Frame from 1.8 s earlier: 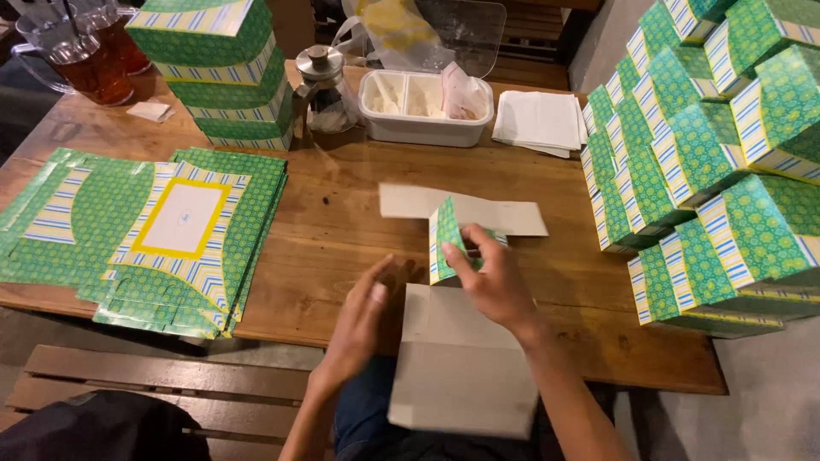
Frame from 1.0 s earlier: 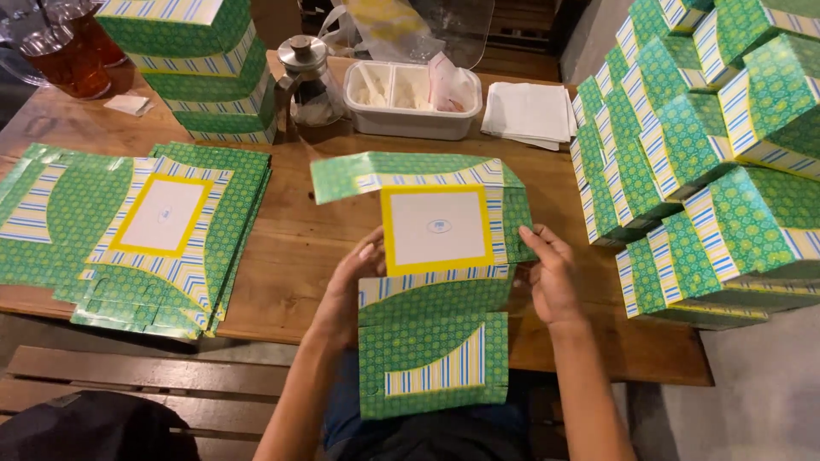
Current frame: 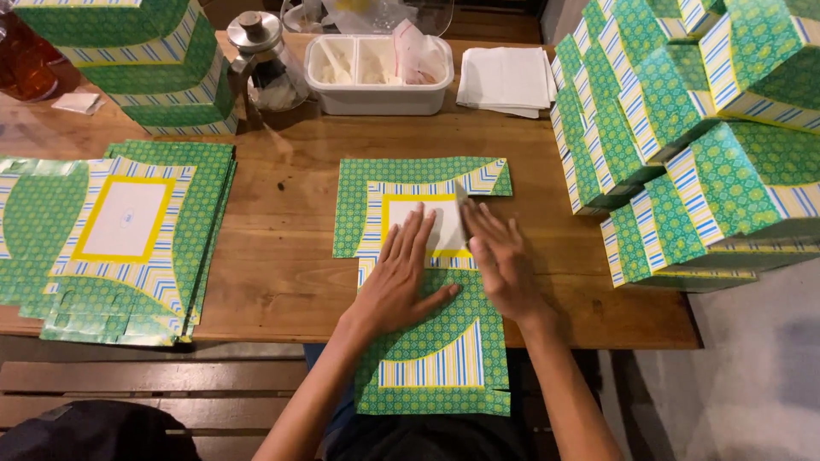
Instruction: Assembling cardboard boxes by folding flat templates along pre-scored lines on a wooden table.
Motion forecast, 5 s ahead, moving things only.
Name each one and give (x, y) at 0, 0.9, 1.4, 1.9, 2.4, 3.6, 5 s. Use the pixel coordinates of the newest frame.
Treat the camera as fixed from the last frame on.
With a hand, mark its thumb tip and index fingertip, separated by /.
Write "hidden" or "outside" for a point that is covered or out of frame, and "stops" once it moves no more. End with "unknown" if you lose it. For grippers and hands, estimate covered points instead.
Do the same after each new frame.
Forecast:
left hand: (460, 289)/(438, 215) (462, 292)/(446, 234) (462, 290)/(446, 235) (462, 290)/(445, 233) (456, 291)/(442, 230) (461, 290)/(446, 232) (462, 301)/(447, 236)
right hand: (472, 237)/(459, 204) (454, 256)/(451, 223) (440, 201)/(450, 175) (440, 237)/(449, 205) (456, 312)/(457, 266) (442, 219)/(450, 189) (439, 224)/(453, 200)

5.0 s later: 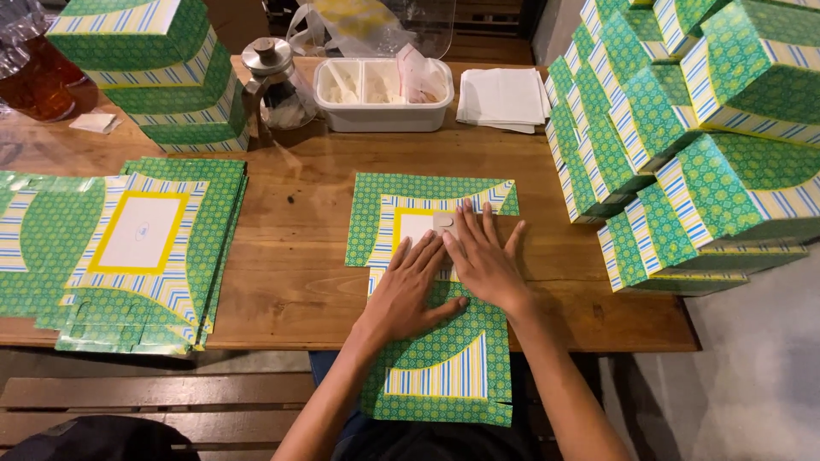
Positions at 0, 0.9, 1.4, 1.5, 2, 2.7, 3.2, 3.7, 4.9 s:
left hand: (468, 306)/(452, 245) (383, 280)/(351, 240) (361, 270)/(349, 237) (363, 267)/(346, 229) (391, 274)/(364, 207) (435, 312)/(422, 235) (429, 303)/(410, 260) (426, 244)/(407, 214) (434, 300)/(414, 261)
right hand: (445, 233)/(457, 210) (436, 276)/(451, 242) (435, 275)/(448, 241) (433, 275)/(448, 241) (433, 274)/(448, 241) (430, 278)/(429, 245) stops

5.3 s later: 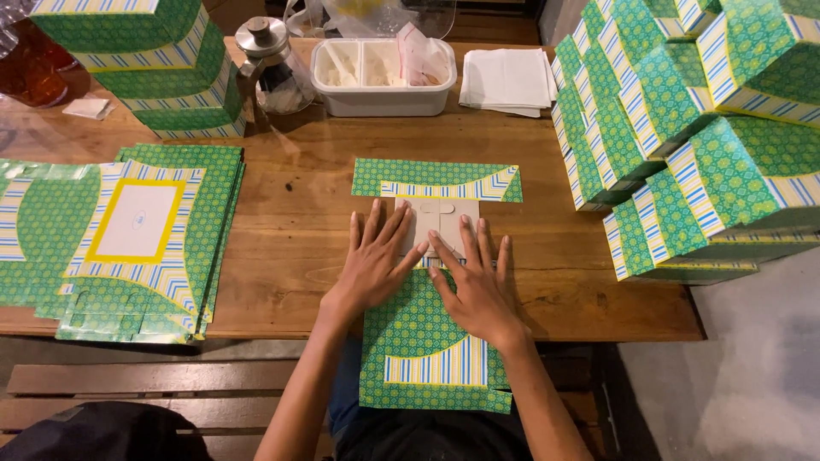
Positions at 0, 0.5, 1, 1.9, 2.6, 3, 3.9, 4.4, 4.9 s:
green patterned cardboard box template: (433, 277) (433, 276) (433, 278) (433, 276) (442, 271) (451, 262) (348, 72) (389, 254) (399, 250)
left hand: (428, 248)/(412, 214) (431, 254)/(410, 214) (423, 313)/(408, 260) (428, 250)/(412, 212) (404, 244)/(399, 224) (398, 232)/(384, 198) (321, 184)/(332, 157) (456, 327)/(449, 253) (470, 313)/(451, 235)
right hand: (429, 268)/(428, 234) (429, 269)/(428, 235) (432, 272)/(430, 232) (429, 268)/(429, 234) (487, 233)/(477, 245) (518, 223)/(526, 231) (519, 255)/(517, 232) (572, 253)/(547, 226) (551, 265)/(522, 236)

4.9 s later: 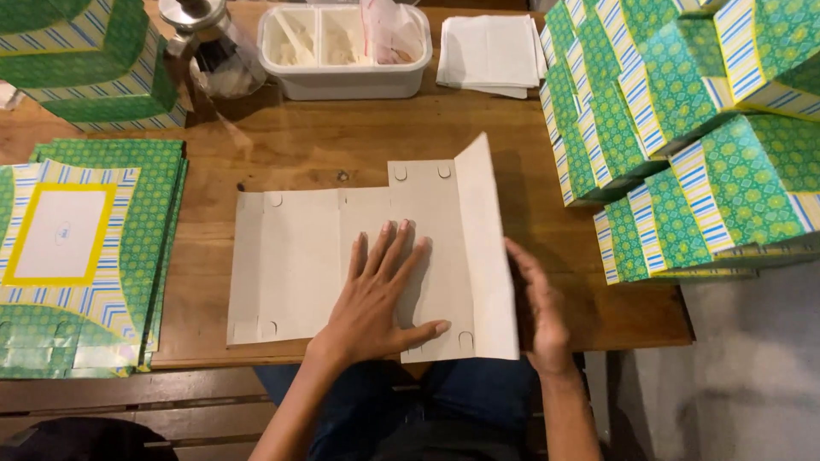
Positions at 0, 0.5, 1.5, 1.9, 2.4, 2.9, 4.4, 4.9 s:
left hand: (450, 332)/(428, 242) (450, 317)/(435, 208) (445, 309)/(447, 201) (446, 310)/(445, 203) (439, 309)/(444, 201) stops
right hand: (540, 280)/(508, 242) (440, 304)/(436, 265) (441, 258)/(449, 215) (441, 221)/(450, 182) (446, 324)/(452, 270) (450, 329)/(450, 275) (447, 290)/(443, 247) (452, 335)/(453, 280)

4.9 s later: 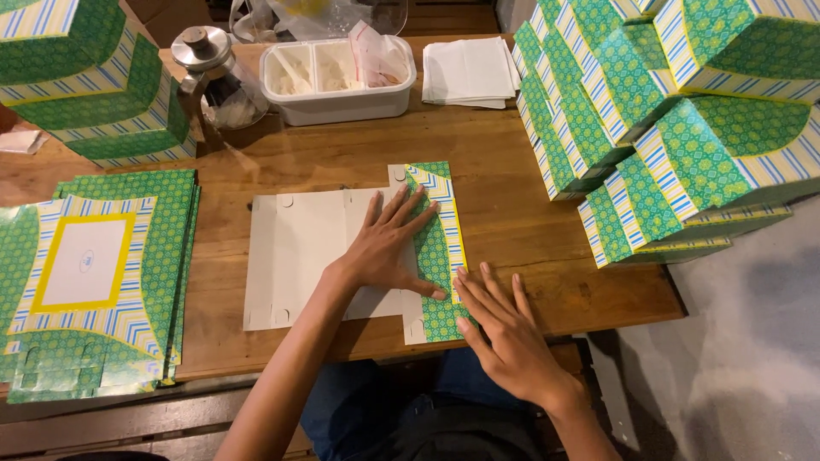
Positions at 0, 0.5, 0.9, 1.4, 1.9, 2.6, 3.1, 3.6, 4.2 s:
green patterned cardboard box template: (366, 254) (366, 253) (367, 253) (363, 253) (361, 259) (381, 217) (380, 250) (382, 260) (365, 259)
left hand: (439, 301)/(437, 202) (442, 303)/(437, 205) (443, 301)/(436, 203) (399, 194)/(403, 166) (386, 211)/(395, 191) (262, 406)/(244, 332) (243, 307)/(243, 286) (455, 296)/(430, 207) (457, 253)/(428, 187)
right hand: (456, 323)/(452, 273) (443, 246)/(437, 213) (442, 270)/(442, 237) (455, 280)/(403, 268) (488, 257)/(483, 254) (560, 202)/(571, 205) (511, 188)/(506, 191) (497, 209)/(490, 218) (470, 260)/(459, 239)

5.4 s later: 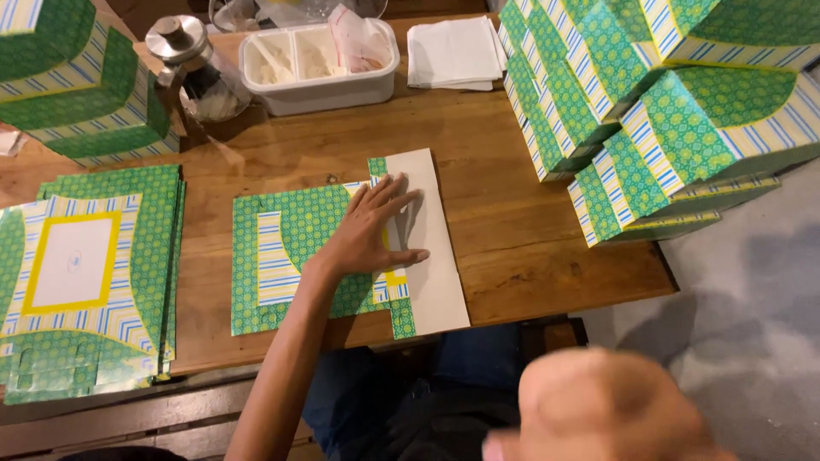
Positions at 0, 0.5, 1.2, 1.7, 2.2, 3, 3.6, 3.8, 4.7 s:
left hand: (428, 262)/(418, 193) (433, 278)/(415, 188) stops
right hand: (555, 376)/(550, 375) (442, 291)/(431, 264) (424, 219)/(423, 186) (433, 277)/(430, 239) (441, 308)/(438, 258) (420, 229)/(428, 189) (434, 324)/(435, 274) (435, 316)/(434, 267) (421, 201)/(424, 170)

